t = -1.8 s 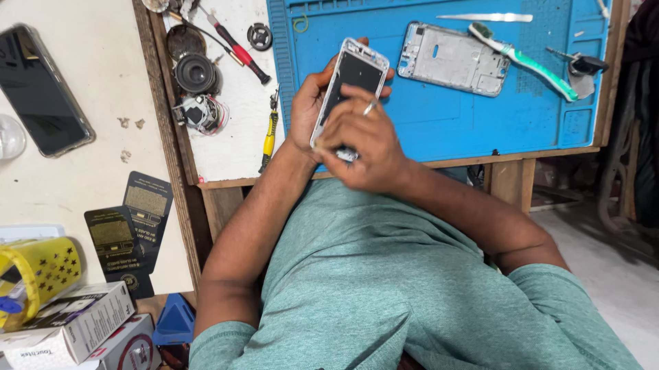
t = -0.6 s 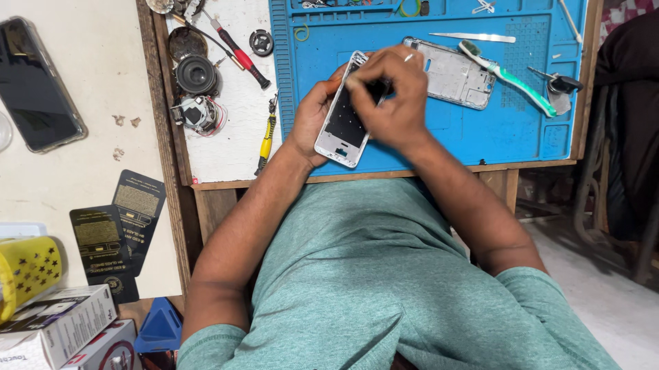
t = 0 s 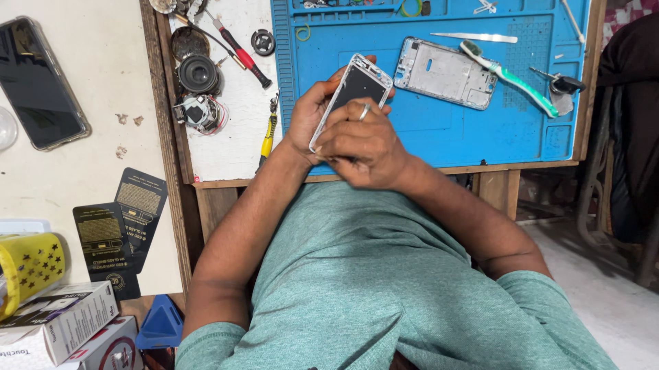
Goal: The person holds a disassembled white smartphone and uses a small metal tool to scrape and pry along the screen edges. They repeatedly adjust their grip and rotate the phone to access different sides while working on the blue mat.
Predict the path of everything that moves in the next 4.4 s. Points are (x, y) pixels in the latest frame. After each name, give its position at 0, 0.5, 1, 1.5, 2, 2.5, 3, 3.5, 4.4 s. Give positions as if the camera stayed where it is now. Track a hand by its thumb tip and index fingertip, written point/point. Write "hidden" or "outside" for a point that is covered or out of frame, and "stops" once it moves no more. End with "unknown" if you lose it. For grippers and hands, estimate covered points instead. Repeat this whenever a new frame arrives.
small metal scraping tool: hidden hidden (370, 69) (391, 45) hidden hidden hidden (338, 108) (370, 68)
left hand: (336, 76)/(374, 60) (341, 79)/(378, 65) (336, 87)/(368, 74) (327, 68)/(373, 61) (318, 66)/(361, 51) (324, 73)/(363, 52) (329, 79)/(365, 61) (333, 84)/(366, 66) (327, 84)/(365, 78)
right hand: (327, 155)/(325, 155) (323, 146)/(331, 138) (369, 63)/(383, 65) (393, 46)/(402, 47) (406, 44)/(398, 42) (327, 137)/(321, 130) (321, 141)/(322, 134) (341, 112)/(345, 103) (372, 66)/(376, 62)

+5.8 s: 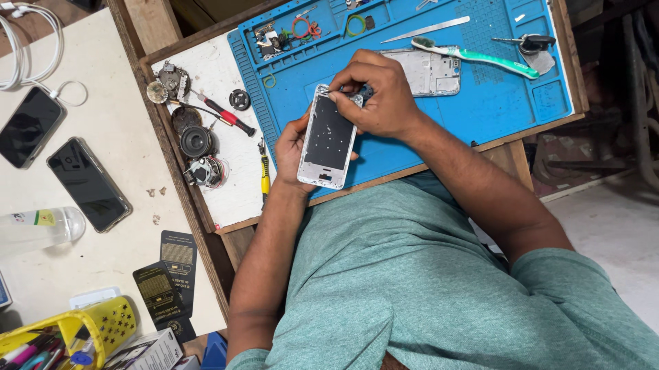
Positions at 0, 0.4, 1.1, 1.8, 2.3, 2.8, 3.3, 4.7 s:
white smartphone frame: (329, 137) (335, 137) (300, 124) (360, 132) (342, 120) (346, 115) (347, 109) (343, 110)
small metal scraping tool: (328, 94) (332, 95) hidden hidden hidden (319, 145) (327, 136) (330, 118)
left hand: (304, 114)/(332, 95) (307, 107)/(339, 93) (280, 111)/(271, 74) (289, 106)/(330, 79) (311, 109)/(361, 101) (321, 111)/(350, 115) (321, 111)/(350, 112) (309, 105)/(350, 106)
right hand: (336, 97)/(335, 88) (333, 97)/(339, 93) (348, 70)/(352, 71) (383, 79)/(386, 74) (375, 81)/(381, 76) (325, 148)/(316, 139) (327, 138)/(330, 130) (328, 122)/(331, 115)

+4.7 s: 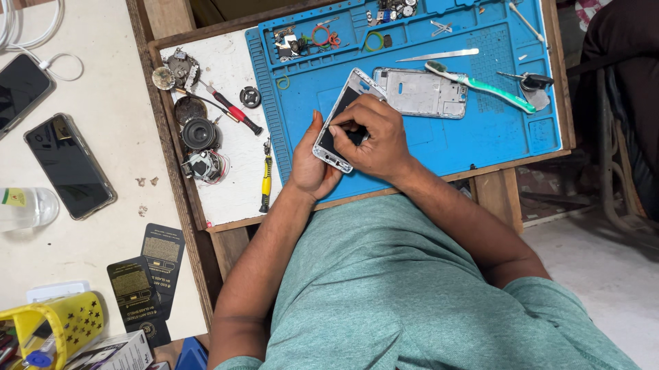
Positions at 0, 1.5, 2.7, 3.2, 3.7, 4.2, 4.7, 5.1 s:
small metal scraping tool: (336, 126) (404, 99) (400, 121) (404, 133) (393, 130) (369, 133) (366, 119) (380, 105)
left hand: (313, 112)/(354, 118) (350, 140)/(337, 92) unknown
right hand: (334, 130)/(338, 124) (392, 98)/(399, 92) (390, 119)/(386, 111) (394, 130)/(390, 121) (383, 127)/(379, 120) (359, 130)/(356, 123) (358, 121)/(355, 116) (358, 126)/(354, 111)

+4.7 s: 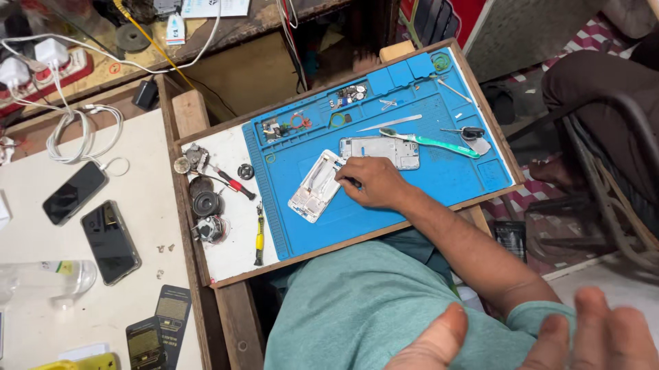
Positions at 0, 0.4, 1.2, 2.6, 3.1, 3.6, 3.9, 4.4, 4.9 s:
white smartphone frame: (318, 186) (318, 186) (338, 181) (342, 184) (339, 182) (342, 171) (327, 167) (315, 164) (319, 168)
small metal scraping tool: (350, 181) (361, 168) (380, 145) hidden hidden hidden hidden (357, 176) (357, 175)
left hand: (417, 310)/(455, 273) (394, 246)/(411, 167) (355, 192)/(341, 160) (315, 168)/(315, 164) (311, 168)/(313, 164) (354, 196)/(329, 156) (340, 188)/(316, 150) (323, 178)/(307, 144) (324, 178)/(311, 145)
right hand: (343, 184)/(340, 180) (343, 187)/(338, 176) (373, 143)/(368, 137) (352, 155)/(353, 165) (349, 173)/(358, 179) (351, 160)/(353, 168) (358, 147)/(355, 161) (344, 181)/(350, 175) (345, 181)/(351, 174)

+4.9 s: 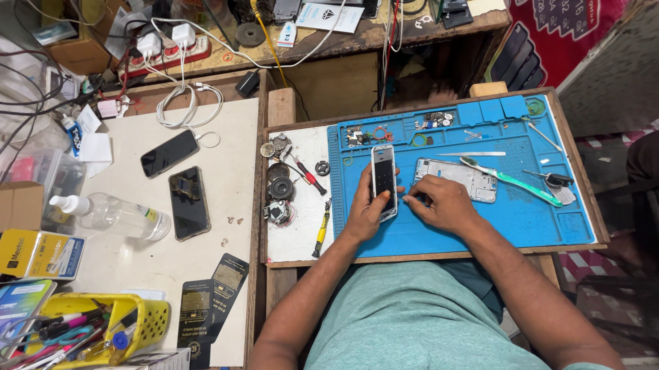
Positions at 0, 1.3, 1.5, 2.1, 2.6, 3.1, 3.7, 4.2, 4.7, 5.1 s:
white smartphone frame: (384, 183) (385, 186) (376, 190) (390, 190) (391, 189) (387, 187) (390, 189) (383, 184) (380, 184) (397, 194)
small metal scraping tool: (419, 198) (408, 196) (406, 195) (422, 193) (423, 192) (420, 192) (421, 194) (423, 195) hidden hidden
left hand: (387, 193)/(381, 159) (390, 202)/(384, 171) (383, 202)/(374, 170) (389, 204)/(374, 157) (390, 205)/(380, 159) (392, 200)/(393, 169) (393, 203)/(395, 173) (389, 198)/(386, 167) (389, 196)/(385, 170) (368, 205)/(394, 163)
right hand: (406, 201)/(413, 196) (400, 199)/(407, 194) (394, 199)/(401, 193) (409, 194)/(413, 190) (410, 193)/(413, 188) (408, 196)/(412, 187) (407, 198)/(413, 189) (408, 195)/(412, 192) (402, 203)/(404, 212) (427, 181)/(422, 188)

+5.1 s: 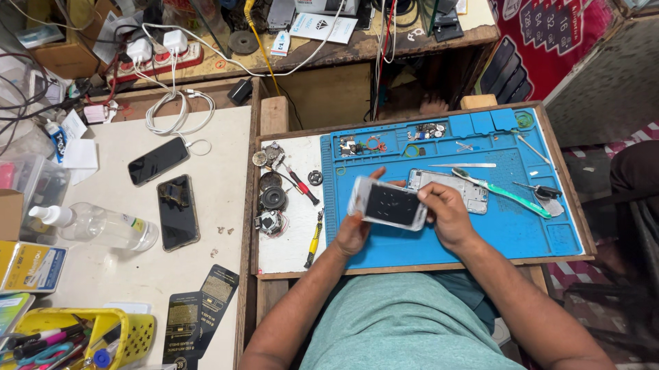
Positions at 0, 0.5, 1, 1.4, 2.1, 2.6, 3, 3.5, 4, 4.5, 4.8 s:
white smartphone frame: (389, 203) (400, 231) (392, 233) (390, 228) stops
left hand: (361, 215)/(387, 173) (365, 193)/(410, 198) (388, 210)/(414, 203) (389, 208)/(412, 199) (387, 206)/(404, 183) (386, 205)/(409, 186) (382, 199)/(408, 186) (383, 196)/(407, 186) stops
right hand: (419, 190)/(415, 198) (425, 200)/(426, 211) (415, 201)/(418, 205) (414, 197)/(417, 198) (411, 197)/(408, 200) (409, 197)/(408, 200) (411, 197)/(409, 194) (410, 197)/(410, 191) (409, 195)/(408, 187) (419, 189)/(414, 183) (425, 188)/(417, 181)

